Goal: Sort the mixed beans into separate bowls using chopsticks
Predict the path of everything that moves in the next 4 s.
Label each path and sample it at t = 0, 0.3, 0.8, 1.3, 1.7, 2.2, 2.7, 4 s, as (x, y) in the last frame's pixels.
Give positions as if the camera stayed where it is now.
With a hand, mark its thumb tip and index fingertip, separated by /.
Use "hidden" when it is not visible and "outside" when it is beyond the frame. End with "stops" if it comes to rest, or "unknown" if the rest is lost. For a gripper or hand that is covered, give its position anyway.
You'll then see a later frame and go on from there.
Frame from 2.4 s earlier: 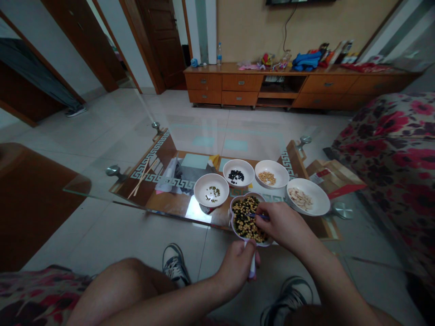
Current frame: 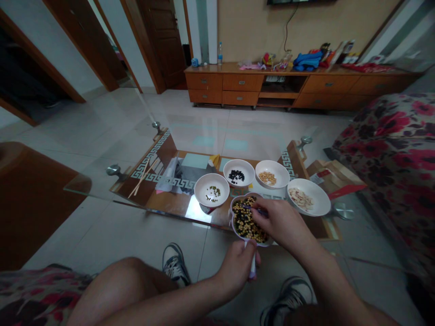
purple tweezers: (257, 210) (244, 200) (255, 203) (264, 215) (262, 220) (260, 220) (260, 220) (258, 189)
right hand: (256, 210)/(254, 213) (239, 200)/(238, 202) (251, 201)/(248, 200) (264, 215)/(264, 219) (260, 219)/(261, 225) (259, 221)/(257, 224) (259, 221)/(258, 225) (256, 190)/(253, 191)

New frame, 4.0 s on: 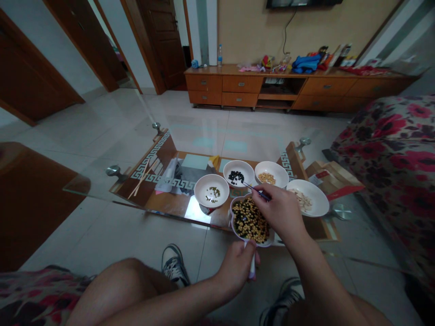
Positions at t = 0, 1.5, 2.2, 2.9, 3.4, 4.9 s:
purple tweezers: (258, 190) (260, 218) (260, 219) (260, 219) (260, 218) (257, 211)
right hand: (256, 190)/(253, 191) (259, 219)/(259, 222) (259, 220)/(259, 223) (259, 220)/(259, 223) (258, 220)/(258, 224) (258, 213)/(256, 214)

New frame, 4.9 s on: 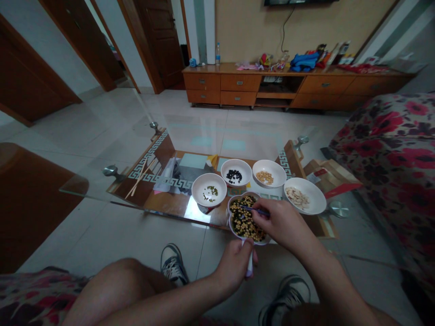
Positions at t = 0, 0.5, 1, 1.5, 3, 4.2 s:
purple tweezers: (255, 210) (253, 218) (250, 225) (249, 226) (255, 202) (254, 222)
right hand: (256, 211)/(254, 212) (254, 219)/(253, 222) (248, 226)/(248, 230) (248, 226)/(247, 230) (251, 202)/(247, 199) (255, 222)/(256, 225)

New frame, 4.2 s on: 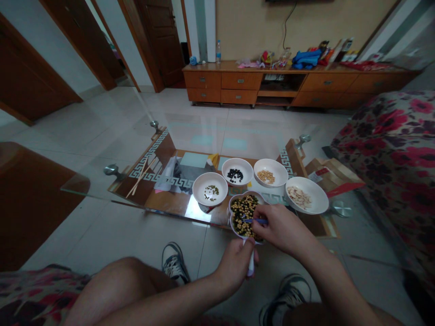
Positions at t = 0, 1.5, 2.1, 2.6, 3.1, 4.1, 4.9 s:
purple tweezers: (255, 221) (292, 182) (271, 206) (266, 215) (267, 215) (266, 214) (262, 205)
right hand: (256, 221)/(257, 224) (291, 183)/(292, 183) (267, 204)/(267, 208) (265, 216)/(265, 218) (264, 215)/(263, 217) (264, 214)/(264, 218) (259, 205)/(260, 209)

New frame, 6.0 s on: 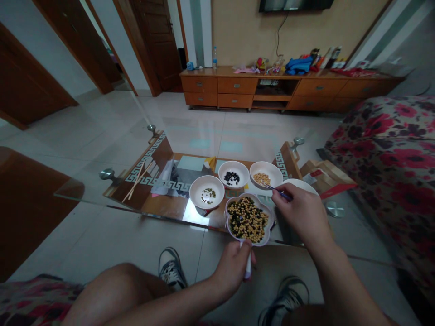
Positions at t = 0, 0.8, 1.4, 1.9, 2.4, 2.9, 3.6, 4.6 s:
purple tweezers: (279, 191) (275, 198) (269, 211) (267, 215) (262, 217) (262, 217) (262, 217) (237, 201)
right hand: (276, 191)/(275, 193) (271, 196)/(271, 199) (266, 211)/(269, 215) (265, 214)/(266, 218) (260, 217)/(260, 221) (260, 216)/(260, 220) (260, 216)/(260, 222) (235, 202)/(235, 202)

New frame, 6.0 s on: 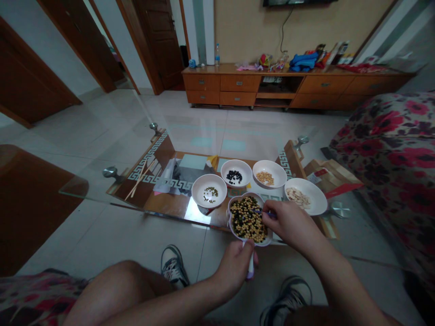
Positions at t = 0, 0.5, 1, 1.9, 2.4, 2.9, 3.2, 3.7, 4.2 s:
purple tweezers: (267, 214) (267, 215) (266, 215) (265, 215) (263, 209) (239, 199) (249, 195) (257, 208) (252, 225)
right hand: (264, 213)/(264, 217) (263, 214)/(263, 218) (263, 214)/(262, 218) (261, 214)/(261, 219) (260, 208)/(259, 212) (235, 199)/(233, 202) (247, 196)/(244, 196) (258, 210)/(253, 210) (252, 226)/(252, 230)

